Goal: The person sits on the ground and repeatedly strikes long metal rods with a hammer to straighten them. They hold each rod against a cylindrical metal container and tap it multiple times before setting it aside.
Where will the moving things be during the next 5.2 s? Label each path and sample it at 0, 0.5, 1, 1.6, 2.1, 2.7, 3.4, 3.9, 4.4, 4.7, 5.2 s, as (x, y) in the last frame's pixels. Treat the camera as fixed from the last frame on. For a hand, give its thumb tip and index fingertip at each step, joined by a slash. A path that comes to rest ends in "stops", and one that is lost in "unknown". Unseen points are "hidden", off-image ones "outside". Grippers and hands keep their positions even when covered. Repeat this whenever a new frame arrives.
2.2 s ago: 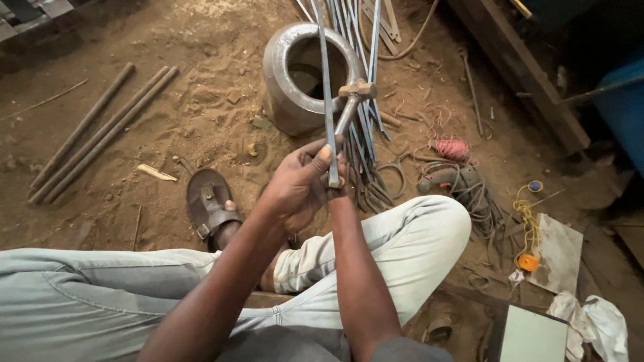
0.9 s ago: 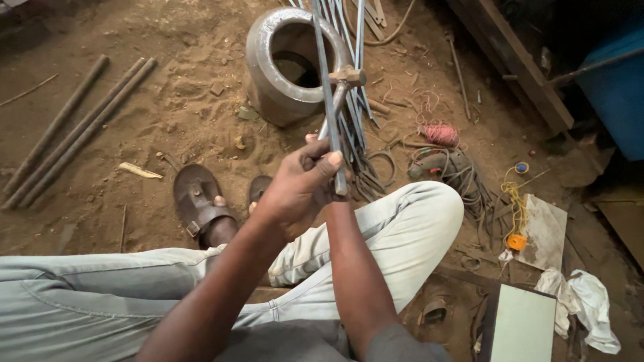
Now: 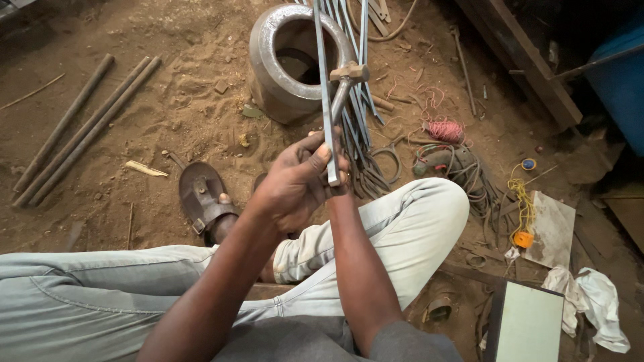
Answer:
long square metal rod: (324, 82) (323, 82) (321, 80) (320, 79) (324, 80) (327, 80) (318, 90) (308, 64) (311, 58) (308, 53) (314, 56)
metal-handled hammer: (340, 96) (340, 95) (341, 96) (340, 94) (341, 93) (341, 91) (342, 105) (353, 83) (347, 41) (390, 38) (351, 76)
left hand: (323, 146)/(339, 134) (322, 146)/(338, 133) (318, 145)/(339, 127) (321, 147)/(342, 127) (323, 143)/(338, 133) (333, 148)/(335, 139) (316, 163)/(325, 160) (287, 161)/(286, 166) (286, 157)/(282, 169) (284, 154)/(283, 162) (283, 154)/(282, 168)
right hand: (321, 136)/(340, 151) (330, 146)/(338, 135) (332, 145)/(337, 144) (320, 138)/(336, 137) (319, 138)/(340, 140) (321, 134)/(332, 143) (321, 136)/(320, 139) (335, 108)/(331, 114) (332, 79)/(335, 86) (362, 77)/(357, 86) (332, 117)/(333, 127)

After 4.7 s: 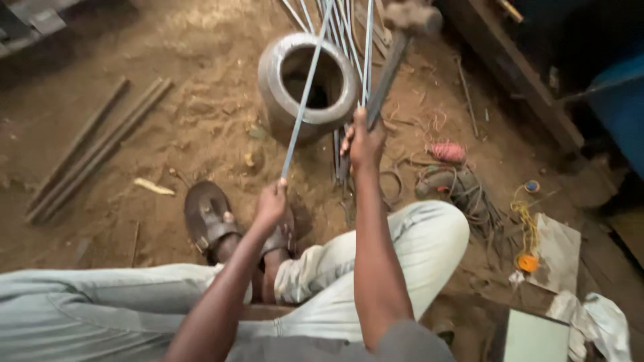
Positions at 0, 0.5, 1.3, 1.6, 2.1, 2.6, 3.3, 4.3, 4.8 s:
long square metal rod: (309, 80) (315, 83) (318, 105) (318, 106) (311, 91) (311, 93) (319, 116) (329, 114) (320, 87)
metal-handled hammer: (388, 72) (350, 105) (334, 133) (334, 131) (365, 102) (359, 72) (340, 124) (335, 104) (339, 128)
left hand: (283, 177)/(282, 185) (282, 176)/(280, 190) (303, 170)/(315, 181) (306, 173)/(314, 182) (275, 196)/(275, 210) (276, 200)/(275, 210) (303, 187)/(318, 199) (330, 169)/(340, 147) (313, 155)/(317, 151)
right hand: (361, 108)/(356, 116) (331, 143)/(332, 153) (315, 163)/(317, 176) (316, 164)/(318, 175) (343, 126)/(339, 136) (345, 109)/(345, 117) (325, 156)/(331, 165) (348, 170)/(347, 171) (323, 158)/(324, 169)

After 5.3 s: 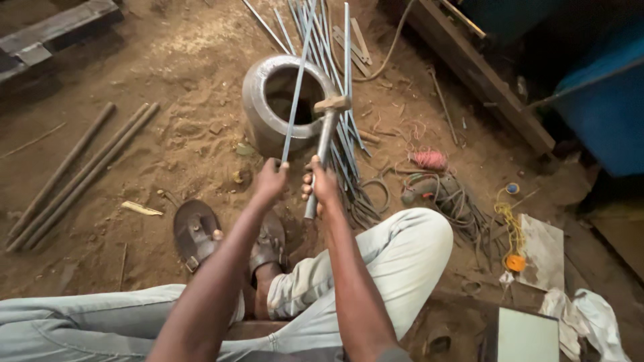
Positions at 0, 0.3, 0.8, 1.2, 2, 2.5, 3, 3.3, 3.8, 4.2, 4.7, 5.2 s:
long square metal rod: (300, 76) (299, 68) (299, 56) (297, 75) (300, 83) (307, 104) (310, 102) (305, 102) stops
metal-handled hammer: (326, 136) (364, 69) (363, 69) (309, 106) (345, 110) (311, 132) (314, 120) (312, 126) stops
left hand: (285, 163)/(281, 165) (284, 147)/(282, 155) (279, 150)/(278, 158) (273, 165)/(272, 176) (272, 186)/(274, 198) (294, 174)/(308, 189) (300, 174)/(317, 171) (299, 174)/(314, 170) (303, 175)/(314, 177) (302, 176)/(316, 170) (303, 176)/(316, 172) (293, 172)/(310, 167)
right hand: (314, 155)/(308, 165) (336, 115)/(327, 116) (345, 119)/(334, 130) (312, 134)/(313, 145) (329, 147)/(327, 159) (303, 164)/(305, 180) (316, 166)/(309, 166) (318, 179)/(314, 168) (322, 184)/(316, 169) (320, 180)/(316, 175) (312, 169)/(313, 175) (316, 176)/(311, 169)

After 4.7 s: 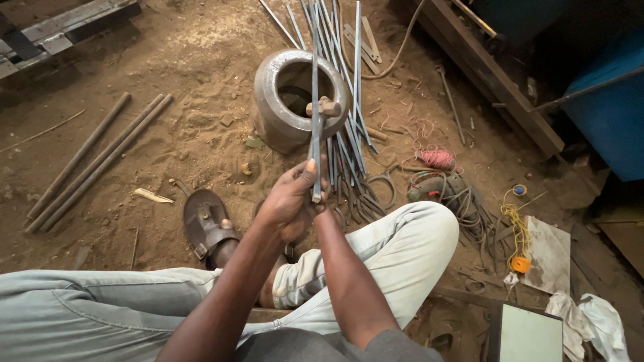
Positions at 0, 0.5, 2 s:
left hand: (312, 163)/(325, 161) (303, 159)/(319, 157) (319, 125)/(332, 131)
right hand: (320, 165)/(321, 170) (324, 172)/(319, 165) (341, 165)/(345, 159)

